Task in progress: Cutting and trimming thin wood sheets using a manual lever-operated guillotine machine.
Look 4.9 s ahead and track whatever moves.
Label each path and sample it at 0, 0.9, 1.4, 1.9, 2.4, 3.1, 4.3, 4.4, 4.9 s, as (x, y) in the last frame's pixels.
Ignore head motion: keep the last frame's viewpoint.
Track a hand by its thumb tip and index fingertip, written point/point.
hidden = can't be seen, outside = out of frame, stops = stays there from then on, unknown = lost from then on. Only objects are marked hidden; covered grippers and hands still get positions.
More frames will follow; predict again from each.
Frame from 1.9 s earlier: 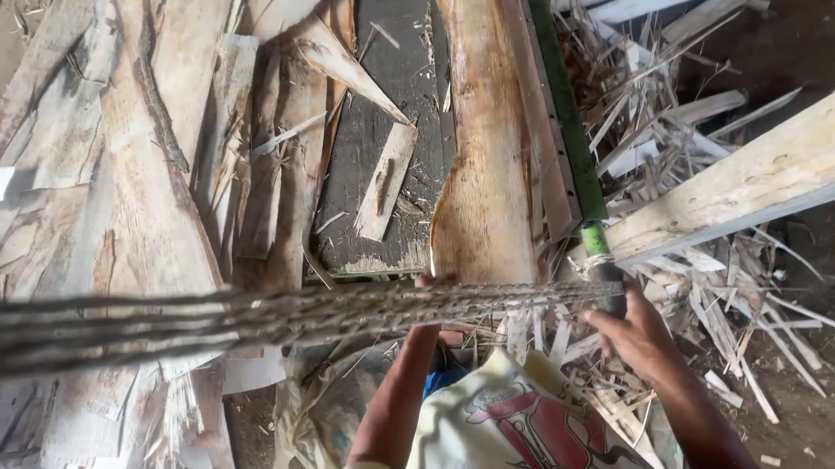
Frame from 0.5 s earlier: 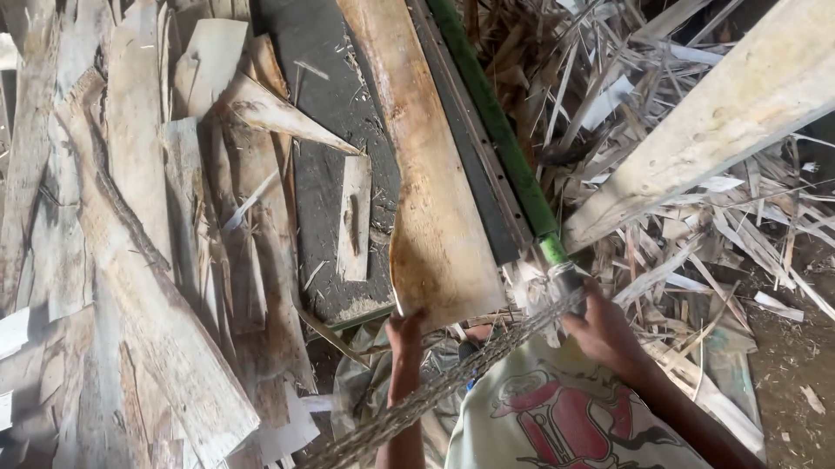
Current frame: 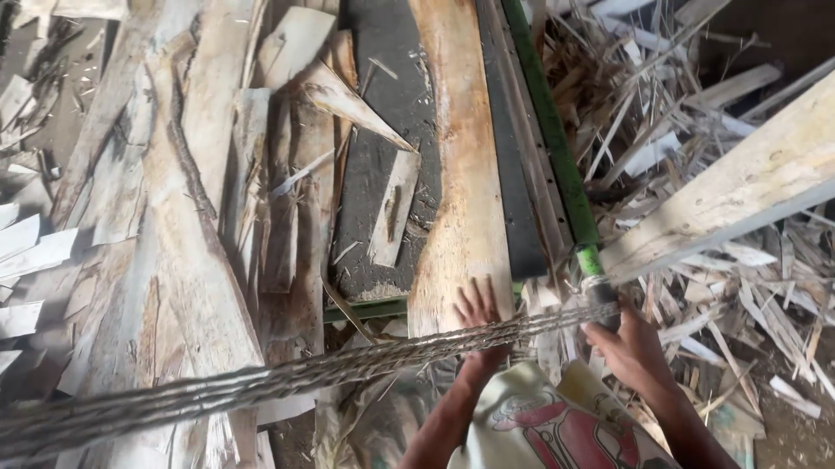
long pale wood veneer sheet: (466, 163) (429, 142) (429, 163) (444, 180) (454, 183) (478, 184) (488, 188) (487, 184) (480, 170)
green guillotine blade lever: (551, 137) (538, 127) (533, 125) (544, 124) (547, 121) (553, 109) (549, 132) (550, 134) (550, 140)
left hand: (519, 310)/(477, 277) (440, 262)/(434, 243) (425, 289)/(419, 277) (459, 312)/(448, 294) (470, 333)/(466, 320) (497, 358)/(498, 338) (501, 333)/(495, 308) (502, 330)/(495, 307) (492, 307)/(485, 284)
right hand: (587, 323)/(600, 301) (582, 315)/(594, 291) (577, 321)/(594, 295) (588, 323)/(604, 303) (589, 322)/(605, 299) (620, 319)/(616, 292) (614, 323)/(612, 297) (608, 324)/(607, 304) (605, 326)/(613, 299)

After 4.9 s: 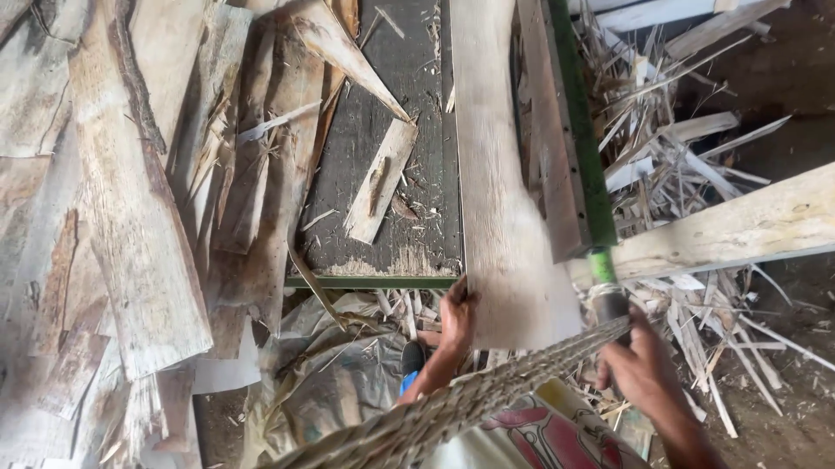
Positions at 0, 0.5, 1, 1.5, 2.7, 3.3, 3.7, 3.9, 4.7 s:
long pale wood veneer sheet: (488, 150) (488, 129) (481, 122) (479, 123) (466, 107) (472, 141) (469, 168) (466, 174) (463, 155)
green guillotine blade lever: (582, 130) (569, 135) (545, 132) (542, 139) (557, 130) (575, 145) (603, 131) stops
left hand: (475, 296)/(470, 271) (465, 244)/(466, 225) (465, 226)/(464, 207) (461, 219)/(462, 204) (439, 216)/(437, 197) (443, 257)/(446, 241) (444, 295)/(446, 290) (447, 296)/(444, 302) (442, 295)/(445, 296)
right hand: (598, 332)/(606, 306) (571, 336)/(590, 308) (567, 338)/(585, 305) (565, 337)/(579, 302) (557, 335)/(575, 315) (573, 326)/(590, 307) (534, 313)/(532, 315) (511, 316)/(508, 312) (581, 429)/(582, 419)

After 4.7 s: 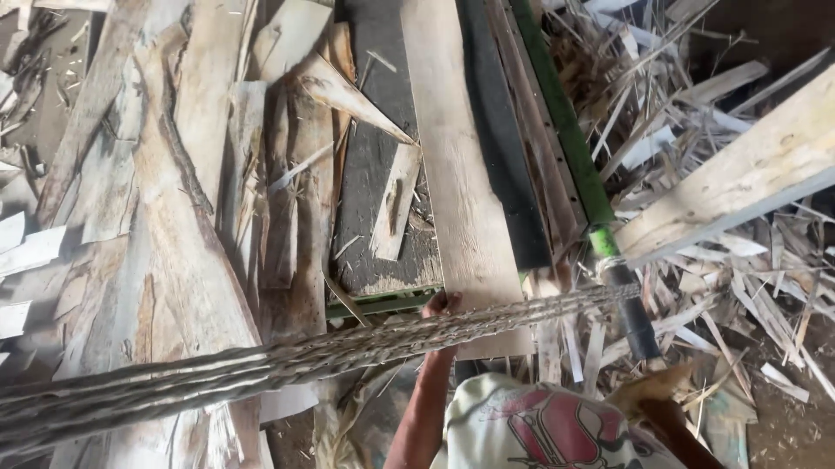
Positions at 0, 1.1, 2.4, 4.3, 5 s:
long pale wood veneer sheet: (454, 169) (477, 162) (478, 159) (273, 271) hidden
green guillotine blade lever: (561, 117) (537, 109) (538, 151) hidden (527, 109)
left hand: (460, 306)/(464, 306) (493, 307)/(486, 306) (473, 229)/(476, 216) (401, 381)/(396, 369) (372, 312)/(352, 298)
right hand: (639, 420)/(639, 409) (593, 312)/(595, 280) (587, 323)/(598, 290) (538, 346)/(527, 334) (486, 363)/(481, 350)

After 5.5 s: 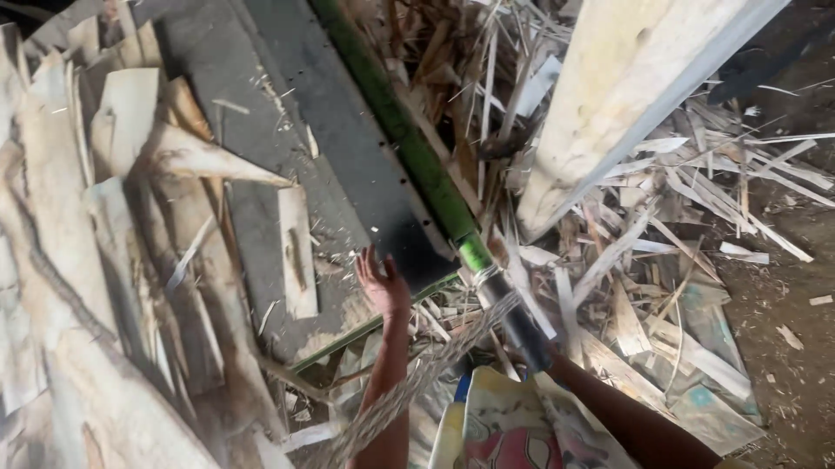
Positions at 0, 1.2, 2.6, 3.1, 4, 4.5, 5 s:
green guillotine blade lever: (398, 124) (398, 124) (398, 124) (398, 124) (398, 124) (398, 124) (411, 156)
short orange-brown wood veneer piece: hidden hidden hidden hidden (223, 345) (246, 332) (343, 231)
long thin wood offcut strip: (450, 159) (409, 109) (402, 87) (308, 55) hidden hidden hidden
left hand: (388, 256)/(372, 246) (385, 237)/(367, 228) (388, 249)/(369, 238) (379, 256)/(352, 252) (214, 453)/(223, 436) (226, 364)/(233, 357) (315, 250)/(321, 250)
right hand: (506, 344)/(503, 333) (446, 183)/(448, 187) (469, 180)/(463, 183) (465, 174)/(460, 165) (322, 305)/(296, 304) (545, 267)/(554, 239) (502, 328)/(506, 296)

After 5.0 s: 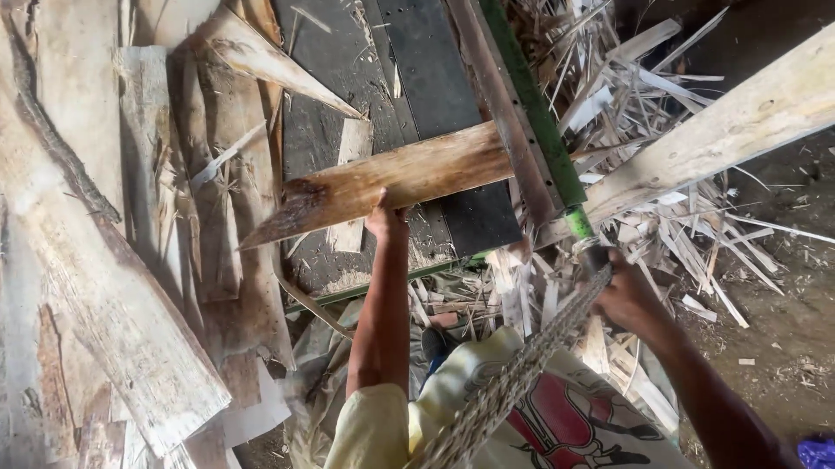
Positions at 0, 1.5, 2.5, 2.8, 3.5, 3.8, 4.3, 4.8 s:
green guillotine blade lever: (532, 104) (538, 107) (519, 98) (514, 110) (498, 118) (495, 113) (515, 105) (517, 97)
short orange-brown wood veneer piece: (411, 176) (418, 192) (454, 138) (451, 130) (435, 136) (415, 171) (396, 207) (393, 184)
left hand: (381, 187)/(382, 189) (405, 207)/(376, 200) (458, 209)/(451, 200) (458, 202)/(446, 193) (449, 204)/(438, 196) (421, 244)/(409, 231) (364, 292)/(363, 285) (306, 213)/(289, 200)
right hand: (584, 283)/(589, 257) (572, 280)/(585, 276) (579, 283)/(579, 251) (566, 289)/(579, 259) (543, 283)/(558, 258) (556, 285)/(565, 253) (565, 280)/(578, 257) (571, 273)/(584, 247)

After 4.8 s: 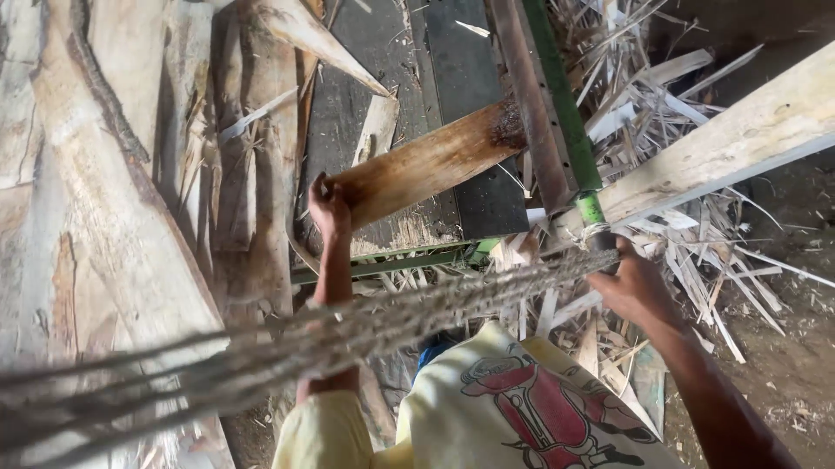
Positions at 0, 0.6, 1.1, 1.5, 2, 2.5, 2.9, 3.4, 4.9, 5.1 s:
green guillotine blade lever: (561, 91) (573, 80) (526, 119) (569, 103) hidden hidden hidden hidden hidden hidden
short orange-brown wood veneer piece: (424, 167) (420, 152) (408, 162) (447, 188) (426, 256) outside outside stops
wide wood sheet with dark bark edge: (115, 221) (115, 221) (115, 221) (115, 221) (115, 221) (115, 221) (115, 221) (156, 260) (139, 352) (170, 342)
left hand: (335, 186)/(320, 171) (332, 152)/(315, 137) (327, 174)/(314, 164) (405, 252)/(405, 243) (431, 361)/(427, 347) outside (140, 415)/(80, 418) (187, 405)/(136, 404) outside outside
right hand: (594, 275)/(610, 251) (625, 267)/(637, 263) (567, 295)/(570, 277) (593, 288)/(605, 287) (587, 280)/(567, 286) (417, 331)/(411, 327) (352, 386)/(350, 370) (258, 377)/(279, 338) (201, 287)/(225, 266) (194, 281)/(207, 268)

